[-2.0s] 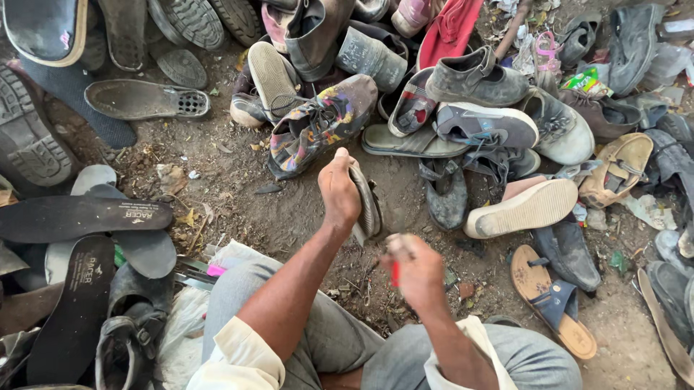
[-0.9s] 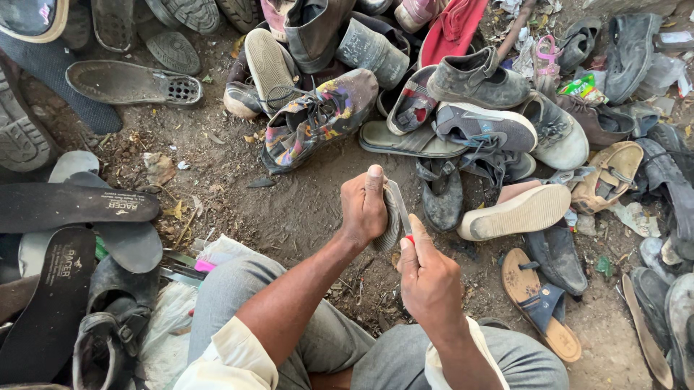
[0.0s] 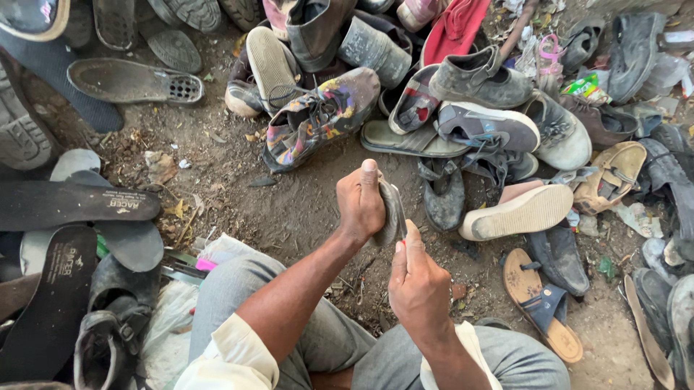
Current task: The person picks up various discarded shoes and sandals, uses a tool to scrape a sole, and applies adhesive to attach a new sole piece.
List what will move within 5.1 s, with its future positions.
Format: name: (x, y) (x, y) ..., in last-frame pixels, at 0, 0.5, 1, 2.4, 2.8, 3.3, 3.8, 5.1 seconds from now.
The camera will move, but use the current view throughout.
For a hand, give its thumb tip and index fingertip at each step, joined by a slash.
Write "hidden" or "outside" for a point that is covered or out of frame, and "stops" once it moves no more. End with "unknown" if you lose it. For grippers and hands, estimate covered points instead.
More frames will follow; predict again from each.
red-handled knife: (403, 230) (407, 227) (394, 242) (408, 219) (400, 226) (398, 224) (397, 220) (407, 254)
left hand: (369, 164)/(380, 188) (385, 180)/(389, 202) (363, 164)/(380, 181) (400, 192)/(397, 189) (374, 164)/(387, 190) (375, 169)/(386, 188) (375, 159)/(384, 186) (386, 176)/(384, 197)
right hand: (401, 245)/(411, 221) (407, 244)/(412, 220) (391, 255)/(400, 233) (409, 231)/(413, 209) (395, 241)/(405, 219) (393, 237)/(402, 216) (394, 236)/(405, 210) (403, 252)/(408, 233)

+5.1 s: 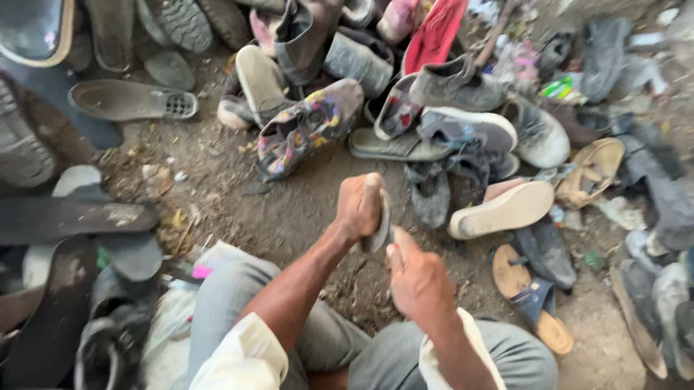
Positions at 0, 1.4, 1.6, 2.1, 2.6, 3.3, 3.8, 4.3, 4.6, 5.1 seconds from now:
worn grey shoe sole: (380, 219) (366, 210) (366, 205) (376, 215) (382, 210) (383, 217) (365, 206) (358, 202) (363, 202) (372, 208)
red-handled knife: (397, 251) (391, 294) (419, 276) (412, 262) (404, 263) (387, 271) (407, 272) (421, 273) (419, 279) (411, 295)
left hand: (374, 178)/(374, 199) (407, 184)/(388, 181) (391, 175)/(378, 168) (395, 178)/(387, 183) (411, 196)/(389, 190) (401, 186)/(387, 186) (373, 157)/(362, 162) (390, 184)/(372, 161) (391, 190)/(391, 171) (385, 207)/(413, 179)
right hand: (393, 250)/(397, 232) (387, 288)/(389, 282) (420, 279)/(419, 264) (408, 261)/(413, 247) (399, 262)/(401, 255) (385, 253)/(392, 247) (378, 254)/(383, 250) (408, 261)/(423, 242) (363, 216)/(376, 190) (386, 210)/(395, 206)

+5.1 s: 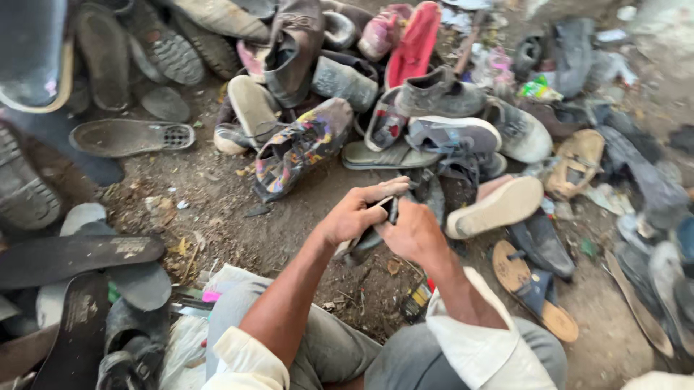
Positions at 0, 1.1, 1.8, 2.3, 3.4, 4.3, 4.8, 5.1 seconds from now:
worn grey shoe sole: (369, 219) (348, 214) (276, 204) (297, 186) (304, 212) (325, 240) (403, 254) (406, 243)
grey insole layer: hidden hidden (335, 263) (372, 275) (394, 258) (428, 174) hidden hidden
left hand: (381, 217)/(405, 187) (343, 163)/(343, 178) (265, 132)/(261, 150) (270, 131)/(261, 145) (380, 197)/(367, 195) (390, 212)/(374, 205) (396, 190)/(384, 210) (360, 220)/(366, 213)
right hand: (383, 219)/(390, 214) (356, 255)/(378, 220) (344, 304)/(350, 248) (398, 342)/(394, 267) (360, 244)/(366, 229) (396, 246)/(400, 242) (383, 266)/(392, 246) (380, 240)/(384, 228)

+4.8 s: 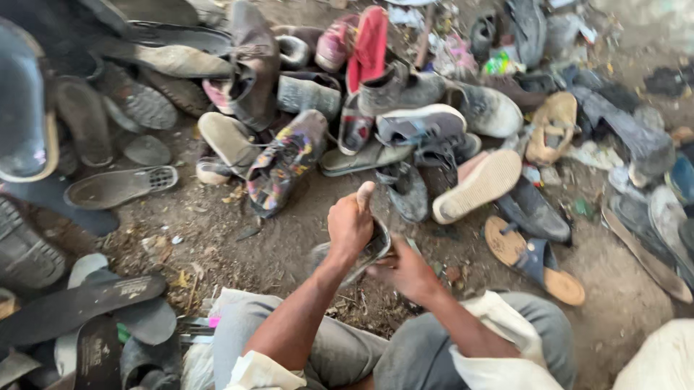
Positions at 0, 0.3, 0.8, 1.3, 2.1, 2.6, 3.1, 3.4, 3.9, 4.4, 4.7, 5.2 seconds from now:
worn grey shoe sole: (352, 249) (349, 240) hidden hidden (167, 93) stops
beige sandal with pink strap: (478, 186) (478, 186) (479, 180) (409, 179) (355, 231) (373, 236) (369, 252) (361, 222) (344, 237) (359, 255) (372, 226) (365, 234)
left hand: (369, 188)/(364, 210) (342, 225)/(346, 216) (344, 164)/(336, 146) (401, 188)/(412, 192) (359, 209)/(366, 187) (379, 222)/(381, 203) (371, 219)/(378, 229) (329, 216)/(322, 211) (288, 186)/(290, 198) (329, 194)/(329, 207) (344, 240)/(331, 210) (347, 233)/(336, 216)
right hand: (371, 264)/(378, 243) (365, 240)/(368, 227) (407, 202)/(407, 195) (500, 183)/(505, 177) (346, 254)/(355, 231) (370, 239)/(371, 247) (372, 247)/(367, 252) (388, 206)/(375, 212) (374, 234)/(358, 266) (367, 295)/(351, 267) (374, 233)/(376, 251) (361, 238)/(363, 248)

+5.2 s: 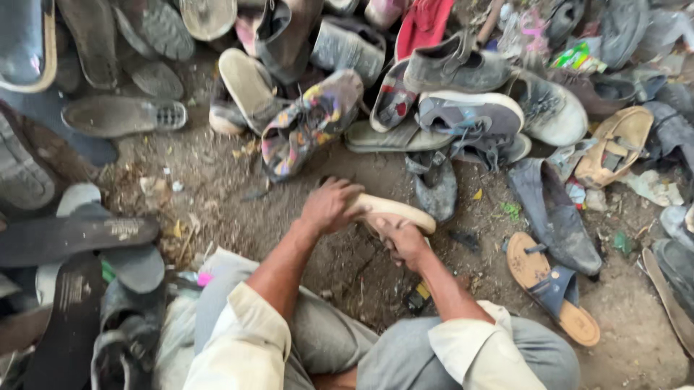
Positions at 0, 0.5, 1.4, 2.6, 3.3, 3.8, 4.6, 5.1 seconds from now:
beige sandal with pink strap: (384, 212) (381, 204) (392, 185) (381, 187) (391, 187) (341, 194) (361, 183) (365, 178)
left hand: (367, 210)/(360, 189) (355, 182)/(349, 187) (366, 176)/(358, 174) (381, 138)/(377, 157) (354, 185)/(346, 180) (338, 147)/(314, 161) (387, 161)/(365, 137) (369, 152)/(359, 167)
right hand: (380, 218)/(379, 229) (364, 226)/(379, 238) (392, 202)/(389, 217) (377, 190)/(370, 193) (373, 192)/(361, 213) (350, 211)/(375, 174) (361, 201)/(365, 212) (359, 189)/(353, 196)

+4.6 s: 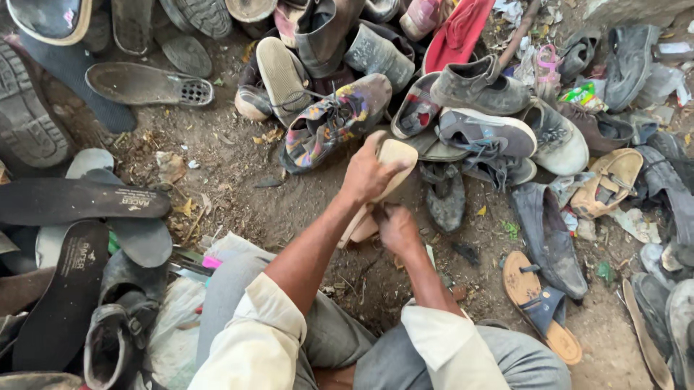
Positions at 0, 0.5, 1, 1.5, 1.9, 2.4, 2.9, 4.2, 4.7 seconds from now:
red-handled knife: (432, 258) (432, 258) (432, 258) (437, 267) (436, 250) (408, 202) (393, 187) (368, 178) (457, 188)
beige sandal with pink strap: (377, 190) (380, 186) (373, 188) (366, 194) (371, 192) (376, 186) (378, 186) (379, 183) (392, 203)
left hand: (408, 171)/(388, 146) (390, 161)/(376, 174) (380, 166)/(373, 159) (376, 227)/(381, 203) (377, 212)/(369, 206) (380, 200)/(374, 208) (378, 199)/(373, 207) (378, 207)/(354, 183) (390, 223)/(384, 182)
right hand: (374, 207)/(375, 219) (371, 197)/(364, 202) (375, 212)/(375, 200) (438, 273)/(441, 266) (428, 238)/(426, 234) (403, 210)/(401, 202) (391, 197)/(394, 197) (388, 195)/(391, 187) (430, 183)/(448, 154)

